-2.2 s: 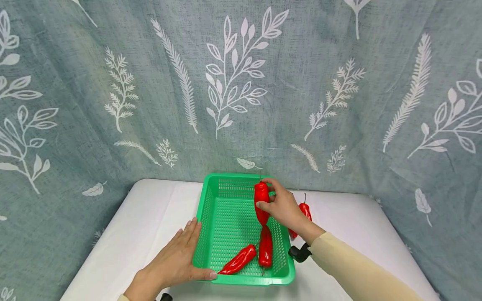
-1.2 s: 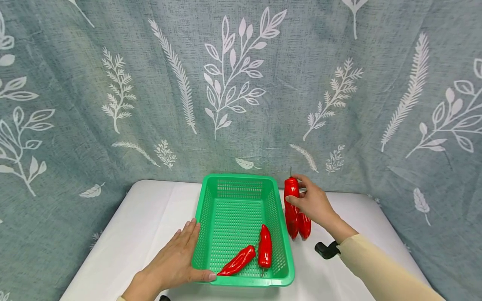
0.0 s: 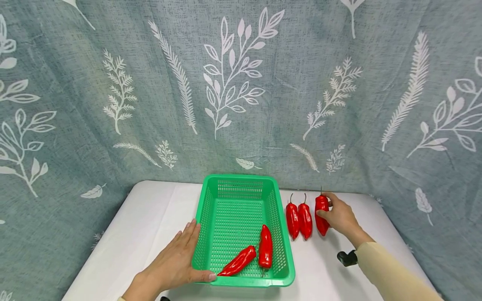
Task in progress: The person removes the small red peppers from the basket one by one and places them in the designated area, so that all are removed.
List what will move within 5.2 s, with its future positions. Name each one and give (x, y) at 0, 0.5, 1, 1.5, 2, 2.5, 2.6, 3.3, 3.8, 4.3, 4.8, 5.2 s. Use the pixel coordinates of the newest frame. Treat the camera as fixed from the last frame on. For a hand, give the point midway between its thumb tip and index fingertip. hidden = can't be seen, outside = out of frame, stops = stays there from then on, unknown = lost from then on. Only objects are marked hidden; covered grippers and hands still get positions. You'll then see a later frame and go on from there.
red pepper: (240, 262) (240, 262) (240, 262) (240, 262) (240, 262) (240, 262) (240, 262) (240, 262) (240, 262) (240, 262) (238, 262) (232, 241)
right hand: (323, 201) (321, 205) (320, 207) (321, 210) (324, 208) (321, 203) (319, 202) (289, 196) (249, 220) (241, 244) (248, 249) (246, 233)

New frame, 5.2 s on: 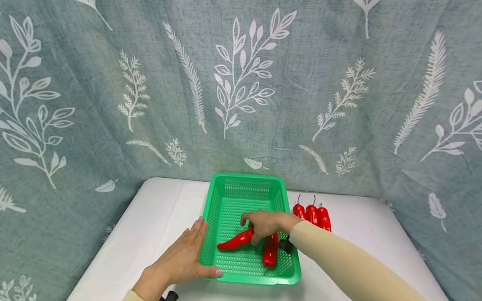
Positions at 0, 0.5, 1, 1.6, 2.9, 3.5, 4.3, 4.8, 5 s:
red pepper: (238, 240) (232, 246) (234, 244) (234, 251) (249, 213) (267, 205) (301, 201) (319, 201) (324, 201)
right hand: (252, 232) (245, 230) (244, 243) (239, 250) (248, 202) (269, 192) (303, 188) (321, 189) (326, 190)

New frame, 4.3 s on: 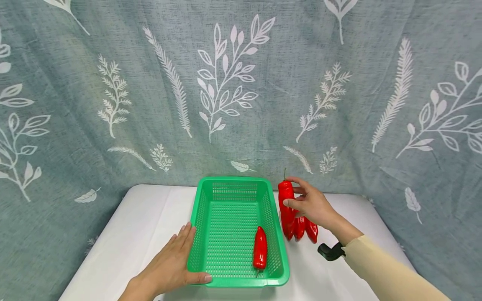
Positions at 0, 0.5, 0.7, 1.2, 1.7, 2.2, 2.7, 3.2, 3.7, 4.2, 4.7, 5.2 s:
red pepper: (286, 201) (305, 200) (310, 199) (323, 202) (328, 211) (327, 218) (325, 220) (324, 221) (323, 221) (323, 225) stops
right hand: (288, 188) (306, 188) (310, 189) (323, 191) (329, 200) (329, 208) (328, 210) (326, 211) (327, 211) (328, 209) (314, 202) (286, 203)

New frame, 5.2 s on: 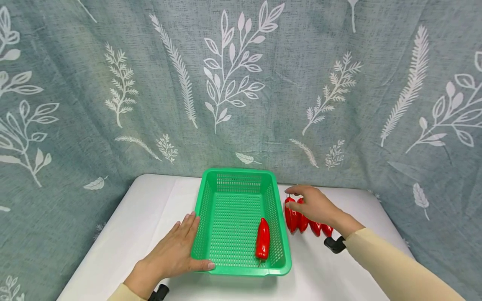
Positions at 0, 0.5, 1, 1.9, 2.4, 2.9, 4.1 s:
red pepper: (263, 239) (263, 239) (260, 247) (248, 236) (252, 228) (256, 221) (282, 204)
right hand: (290, 196) (260, 227) (259, 244) (249, 235) (251, 217) (258, 208) (285, 190)

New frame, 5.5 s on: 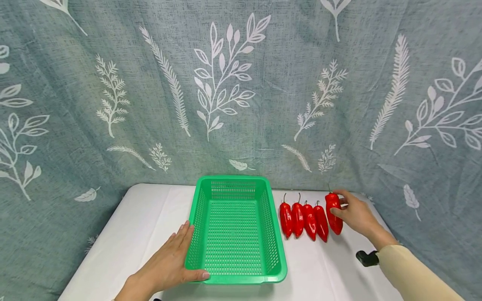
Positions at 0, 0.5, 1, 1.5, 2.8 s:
red pepper: (334, 212) (337, 217) (337, 220) (335, 222) (333, 224)
right hand: (333, 200) (338, 204) (339, 207) (337, 207) (337, 211)

